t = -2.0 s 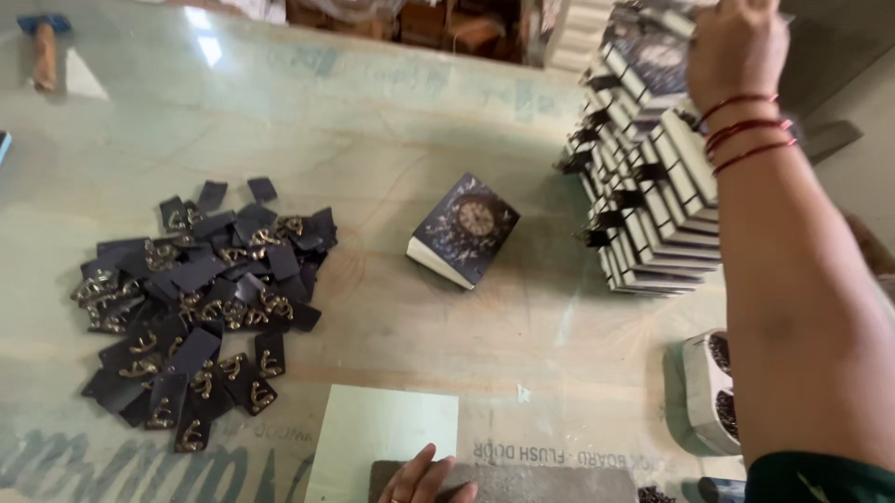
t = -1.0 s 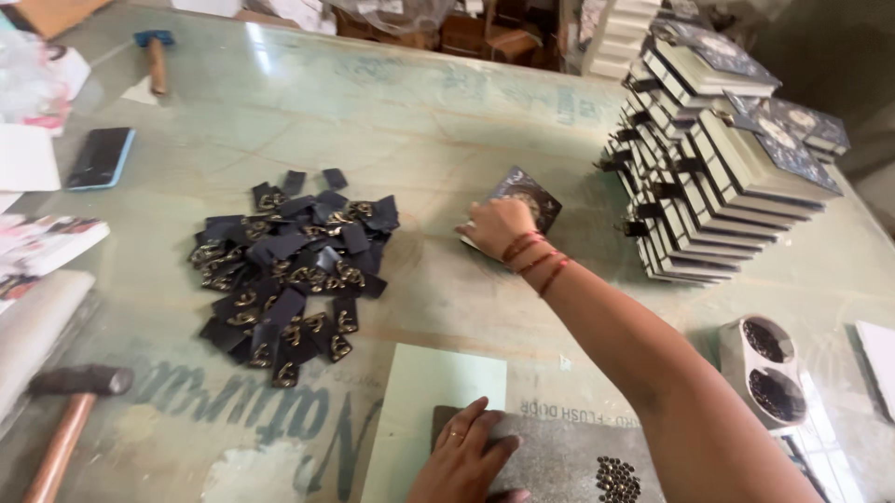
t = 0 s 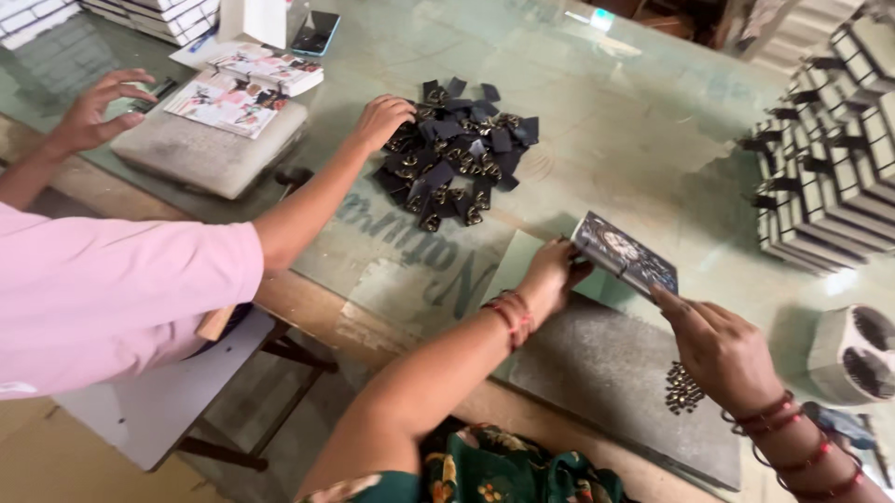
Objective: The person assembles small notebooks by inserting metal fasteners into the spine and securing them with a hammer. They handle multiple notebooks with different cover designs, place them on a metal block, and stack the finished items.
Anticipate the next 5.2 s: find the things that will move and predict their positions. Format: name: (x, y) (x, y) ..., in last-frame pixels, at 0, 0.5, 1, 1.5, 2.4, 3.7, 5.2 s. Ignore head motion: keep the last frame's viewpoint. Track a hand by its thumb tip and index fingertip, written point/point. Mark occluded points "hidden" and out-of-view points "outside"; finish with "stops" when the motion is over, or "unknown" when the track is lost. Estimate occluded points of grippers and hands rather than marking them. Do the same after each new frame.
dark clock-cover notebook: (622, 258) (618, 296) (633, 301) (646, 290) (633, 283) (630, 278) (638, 292)
left hand: (578, 231)/(590, 230) (580, 341)/(601, 305) (627, 358)/(636, 347) (656, 319)/(652, 305) (643, 281)/(645, 274) (655, 294)/(662, 284) (655, 288)/(667, 278)
right hand: (671, 317)/(655, 288) (674, 375)/(667, 355) (783, 474)/(785, 468) (782, 456)/(789, 453) (652, 302)/(656, 300) (669, 303)/(690, 303) (691, 328)/(691, 320)

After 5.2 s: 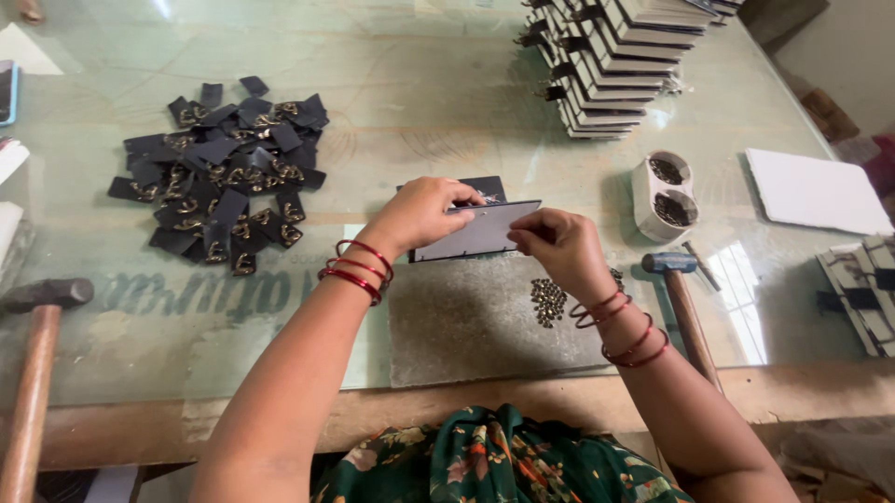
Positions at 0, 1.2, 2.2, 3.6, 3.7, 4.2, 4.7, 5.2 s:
dark clock-cover notebook: (468, 224) (451, 220) (447, 245) stops
black leather clasp tab: hidden (352, 280) (352, 280) (466, 339) (465, 339) (465, 339) (469, 335) (470, 328)
left hand: (471, 216)/(480, 202) (466, 251)/(467, 248) (461, 363)/(457, 326) (448, 355)/(452, 315) (448, 355)/(452, 316) (449, 358)/(456, 316) (461, 354)/(467, 309) (462, 350)/(465, 305)
right hand: (518, 236)/(516, 229) (485, 250)/(485, 242) (471, 333)/(460, 314) (472, 318)/(472, 308) (471, 319)/(471, 310) (562, 309)/(563, 303) (558, 314)/(561, 311) (543, 308)/(541, 303)

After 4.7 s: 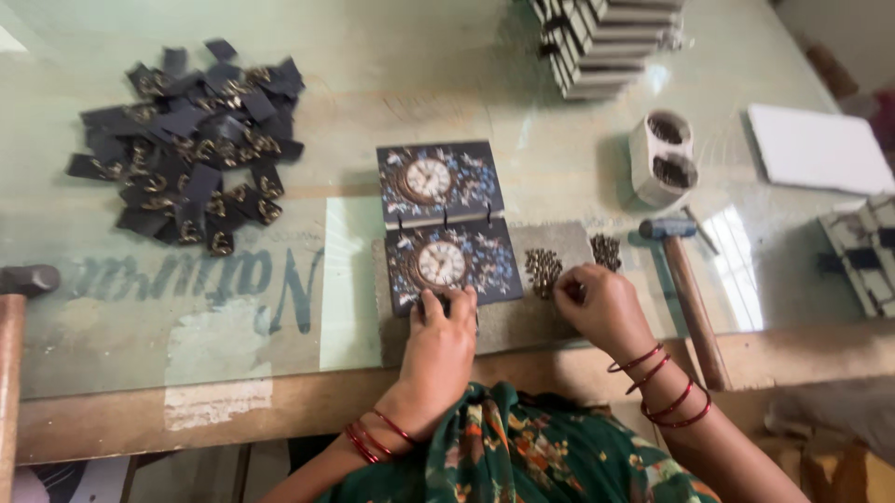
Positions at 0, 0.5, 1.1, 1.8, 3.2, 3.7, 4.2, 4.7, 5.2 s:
blue-headed hammer: (685, 282) (685, 282) (685, 282) (685, 282) (685, 282) (685, 282) (685, 282) (685, 282) (681, 250)
left hand: (461, 334)/(465, 287) (461, 330)/(463, 283) (437, 346)/(456, 315) (438, 348)/(458, 321) (437, 341)/(462, 320) (443, 345)/(465, 324) (448, 350)/(466, 326) (436, 342)/(460, 320) (438, 336)/(455, 317)
right hand: (560, 289)/(563, 286) (545, 284)/(542, 278) (462, 292)/(457, 285) (460, 295)/(470, 278) (490, 297)/(489, 290) (478, 291)/(474, 285) (474, 292)/(473, 285) (492, 285)/(496, 273) (683, 291)/(693, 273)

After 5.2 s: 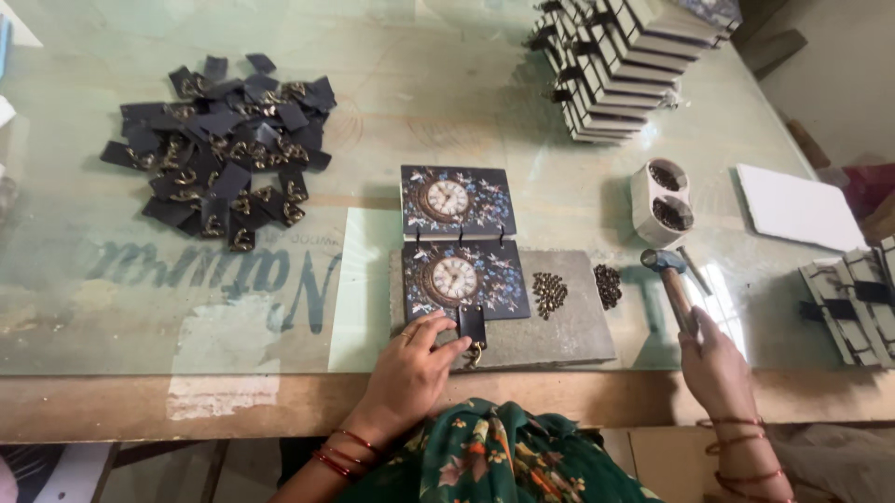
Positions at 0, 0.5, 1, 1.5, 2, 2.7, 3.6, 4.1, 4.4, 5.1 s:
dark clock-cover notebook: (461, 240) (464, 241) (461, 239) (461, 238) (466, 238) (467, 236) (465, 306) stops
blue-headed hammer: (678, 296) (543, 309) (494, 329) (542, 313) (532, 330) (654, 309) stops
black leather clasp tab: (473, 330) (465, 329) (465, 339) (466, 329) (461, 330) (459, 332) (469, 293) (475, 270) stops
left hand: (446, 359)/(464, 342) (467, 373)/(461, 342) (466, 372)/(459, 345) (469, 370)/(463, 341) (462, 369)/(459, 339) (463, 369)/(458, 339) (411, 337)/(432, 296) (407, 312)/(438, 295) (405, 321)/(437, 299) (428, 325)/(453, 298)
right hand: (679, 336)/(688, 320) (555, 372)/(551, 320) (532, 368)/(509, 315) (554, 369)/(548, 323) (558, 374)/(555, 332) (538, 281)/(547, 261) (715, 446)/(764, 424) (466, 398)/(477, 364) (393, 412)/(397, 374) (354, 398)/(352, 353)

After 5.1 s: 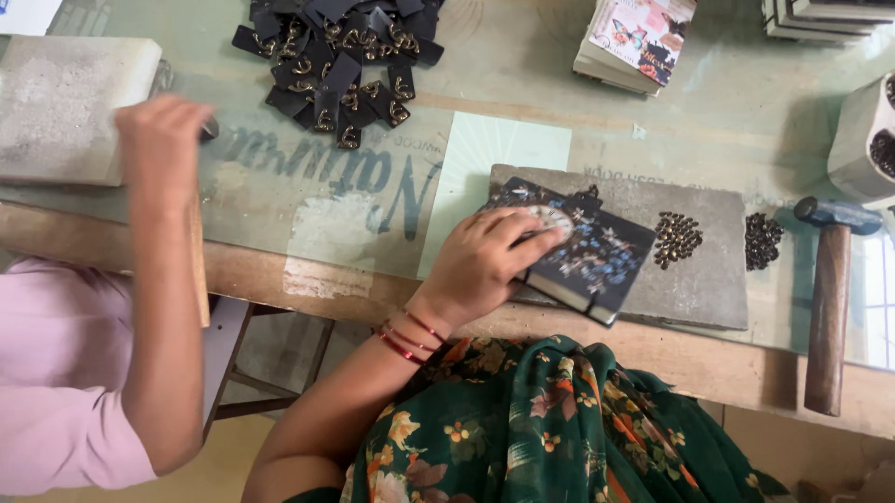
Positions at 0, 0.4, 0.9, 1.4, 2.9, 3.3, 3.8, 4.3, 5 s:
dark clock-cover notebook: (571, 247) (587, 248) (588, 248) (587, 245) (876, 76) (835, 92) (844, 90) stops
pink butterfly-cover notebook: (636, 39) (636, 39) (636, 39) (636, 39) (636, 39) (636, 39) (638, 25) (654, 22) (574, 134)
left hand: (527, 256)/(562, 232) (532, 250)/(585, 233) (526, 249)/(580, 231) (526, 265)/(583, 232) (566, 225)/(576, 185) (516, 259)/(521, 237) (523, 253)/(525, 238) (529, 244)/(528, 231) (507, 123)/(526, 116)
right hand: (441, 317)/(443, 274) (434, 321)/(437, 271) (422, 301)/(422, 243) outside outside (868, 152)/(849, 100) (653, 80)/(676, 38) outside (643, 214)/(624, 189)

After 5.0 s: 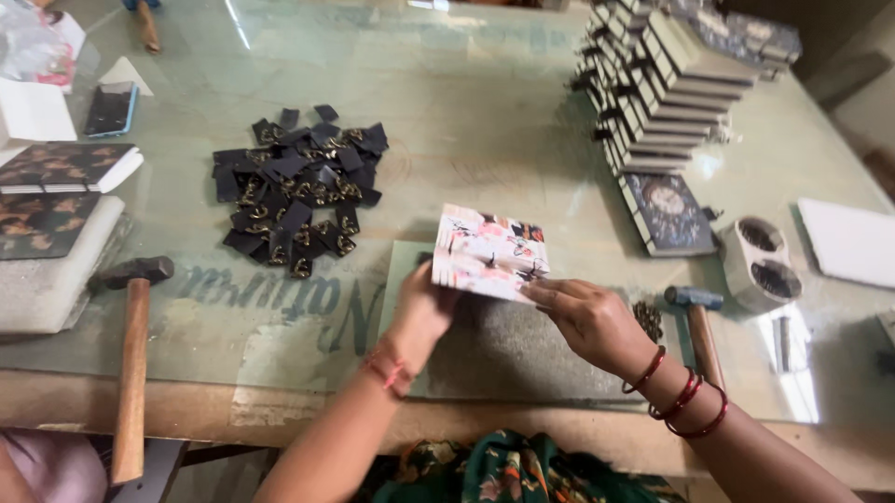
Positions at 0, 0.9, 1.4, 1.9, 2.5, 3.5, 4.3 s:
pink butterfly-cover notebook: (489, 254) (491, 283) (487, 285) (492, 283) (507, 273) (509, 250) (494, 250)
left hand: (436, 249)/(450, 242) (480, 362)/(490, 336) (478, 355)/(486, 332) (472, 363)/(484, 336) (483, 344)/(502, 325) (503, 261)/(504, 247) (500, 243)/(501, 234)

